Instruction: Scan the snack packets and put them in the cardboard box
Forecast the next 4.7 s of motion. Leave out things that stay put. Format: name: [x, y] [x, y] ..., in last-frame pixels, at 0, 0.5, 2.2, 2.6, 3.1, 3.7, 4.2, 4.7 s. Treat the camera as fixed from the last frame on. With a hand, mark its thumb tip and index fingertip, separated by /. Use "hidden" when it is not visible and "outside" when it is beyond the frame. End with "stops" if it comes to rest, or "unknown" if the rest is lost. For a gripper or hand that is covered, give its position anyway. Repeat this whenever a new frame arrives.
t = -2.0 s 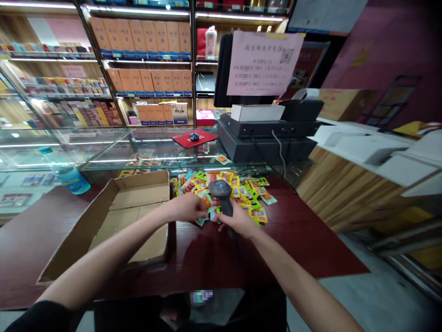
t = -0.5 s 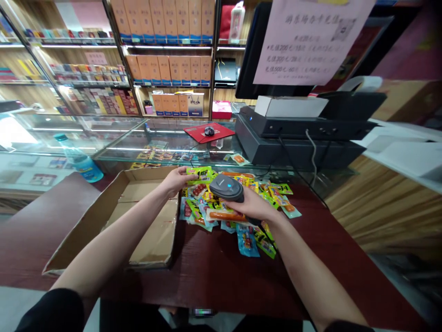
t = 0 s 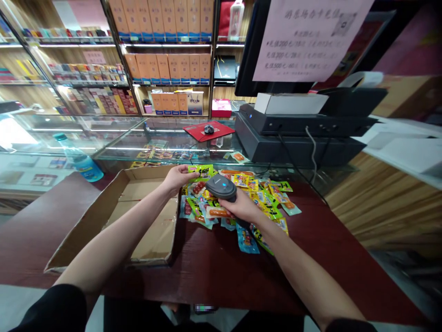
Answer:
gray handheld barcode scanner: [225, 188] [222, 188] [222, 202] [223, 208] [218, 210] [225, 209] [249, 209] [236, 212]
small green packet with orange snack: [201, 172] [202, 168] [198, 183] [200, 183] [199, 181] [135, 208] [129, 215] [129, 215]
left hand: [202, 174]/[196, 171] [203, 171]/[196, 168] [200, 194]/[193, 187] [201, 191]/[193, 185] [200, 187]/[190, 181] [135, 191]/[130, 187] [202, 194]/[196, 193] [198, 206]/[195, 196]

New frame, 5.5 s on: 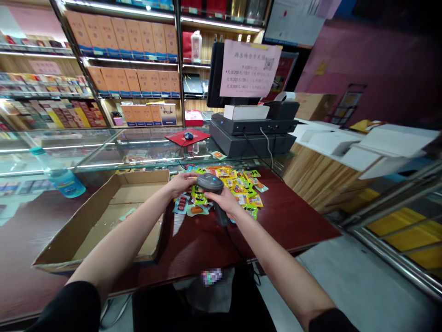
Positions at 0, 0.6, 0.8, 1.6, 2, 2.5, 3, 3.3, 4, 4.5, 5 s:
gray handheld barcode scanner: [211, 187] [218, 183] [210, 186] [206, 187] [197, 188] [219, 185] [235, 187] [233, 186] [231, 187] [219, 188] [206, 192]
lime green snack packet: [195, 182] [195, 174] [188, 170] [181, 169] [132, 204] [129, 207] stops
small yellow snack packet: hidden hidden hidden hidden hidden hidden hidden hidden [211, 180] [193, 170] [184, 175]
left hand: [203, 180]/[201, 177] [195, 174]/[191, 173] [189, 170]/[185, 169] [182, 168]/[177, 167] [131, 177]/[128, 179] [195, 177]/[191, 177] [214, 185]/[216, 173] [212, 185]/[215, 181] [203, 192]/[214, 185] [197, 174]/[192, 169] [185, 179]/[175, 174]
right hand: [203, 194]/[203, 187] [206, 187]/[206, 185] [199, 192]/[203, 197] [195, 194]/[199, 201] [187, 197]/[193, 203] [209, 192]/[212, 197] [226, 192]/[228, 197] [225, 192]/[227, 198] [223, 193]/[225, 199] [210, 197]/[213, 202] [198, 200]/[201, 205]

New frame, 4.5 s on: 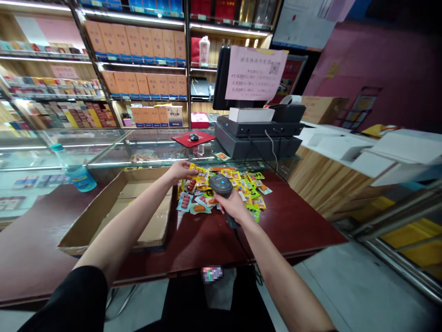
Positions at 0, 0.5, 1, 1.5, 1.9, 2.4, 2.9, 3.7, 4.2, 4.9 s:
gray handheld barcode scanner: [222, 187] [209, 191] [210, 190] [209, 190] [200, 191] [230, 188] [240, 190] [255, 193] [250, 198] [247, 199]
small yellow snack packet: [198, 170] [188, 174] [190, 176] [177, 170] [130, 195] hidden hidden hidden hidden hidden
long yellow-orange snack stick packet: [222, 199] [222, 199] [222, 199] [222, 199] [222, 199] [222, 199] [224, 198] [219, 188] [217, 181] [217, 181]
left hand: [201, 174]/[196, 168] [189, 177]/[180, 173] [190, 178]/[180, 173] [179, 173]/[169, 169] [140, 179]/[131, 178] [204, 182]/[198, 179] [216, 198]/[214, 194] [210, 189]/[206, 187] [209, 183]/[203, 180] [206, 182]/[202, 180]
right hand: [213, 196]/[216, 201] [201, 198]/[203, 203] [202, 198]/[205, 204] [199, 198]/[204, 203] [192, 200]/[196, 205] [220, 195]/[225, 202] unknown

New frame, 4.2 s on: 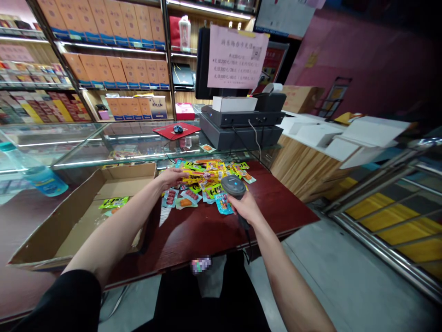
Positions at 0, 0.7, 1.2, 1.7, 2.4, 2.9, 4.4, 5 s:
gray handheld barcode scanner: [234, 189] [232, 190] [225, 185] [197, 184] [238, 187] [246, 191] [199, 197] [196, 197]
long yellow-orange snack stick packet: [200, 174] [201, 174] [176, 162] [71, 222] [78, 228] [83, 232] stops
wide lime green snack packet: hidden hidden hidden hidden [215, 191] [215, 188] [178, 173] [156, 168]
left hand: [193, 176]/[188, 174] [191, 176]/[187, 174] [167, 164]/[160, 162] [70, 175]/[70, 174] [197, 177]/[192, 177] [210, 192]/[206, 190] [175, 175]/[167, 173] [153, 168]/[142, 167]
right hand: [225, 196]/[230, 203] [224, 196]/[229, 204] [214, 192]/[217, 196] [188, 195]/[192, 198] [227, 193]/[230, 197] [235, 196]/[236, 198] [192, 208]/[195, 214] [186, 210]/[191, 213]

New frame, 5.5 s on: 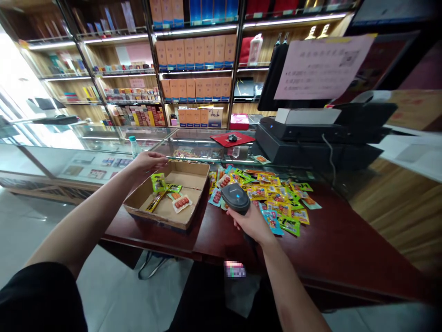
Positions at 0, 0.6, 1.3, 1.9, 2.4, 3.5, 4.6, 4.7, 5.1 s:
gray handheld barcode scanner: [236, 200] [289, 214] [314, 231] [298, 228] [274, 215] [234, 199] [288, 216] [293, 218] [299, 223]
blue sausage snack packet: [272, 221] [272, 221] [272, 221] [265, 218] [245, 198] [199, 173] [177, 188] stops
left hand: [168, 159]/[166, 158] [252, 189]/[245, 186] [286, 226]/[267, 215] [265, 223]/[253, 211] [246, 202]/[238, 192] [200, 175]/[192, 169] [250, 188]/[249, 183] [251, 190]/[258, 188] [264, 193]/[267, 195]
right hand: [226, 209]/[229, 213] [275, 221]/[279, 226] [300, 236]/[301, 241] [286, 234]/[284, 238] [264, 223]/[265, 228] [225, 208]/[226, 207] [278, 224]/[277, 220] [282, 226]/[282, 221] [290, 231]/[289, 224]

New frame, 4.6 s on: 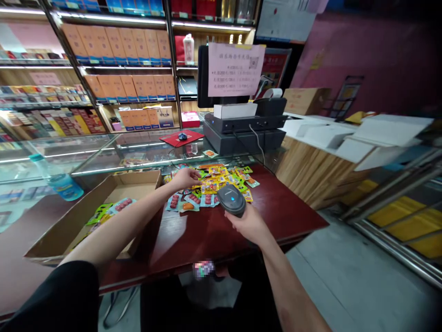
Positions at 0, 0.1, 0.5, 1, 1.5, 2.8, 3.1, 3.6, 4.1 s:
gray handheld barcode scanner: [232, 202] [236, 202] [242, 205] [222, 200] [202, 199] [184, 204] [223, 202] [241, 210] [230, 210]
yellow snack packet: hidden hidden [220, 175] [192, 181] [177, 187] hidden hidden hidden hidden
light blue sausage snack packet: [209, 199] [209, 199] [209, 199] [209, 199] [209, 199] [209, 199] [209, 199] [211, 201] [200, 185]
left hand: [201, 184]/[200, 180] [203, 185]/[209, 182] [214, 185]/[218, 186] [195, 182]/[187, 178] [178, 189]/[168, 185] [135, 188]/[130, 190] [195, 189]/[189, 186] [207, 215]/[213, 198] [202, 189]/[198, 186]
right hand: [226, 212]/[225, 208] [229, 213]/[229, 208] [236, 215]/[236, 208] [216, 213]/[217, 215] [195, 211]/[199, 217] [177, 217]/[179, 217] [215, 212]/[218, 215] [234, 217]/[235, 221] [223, 219]/[224, 216]

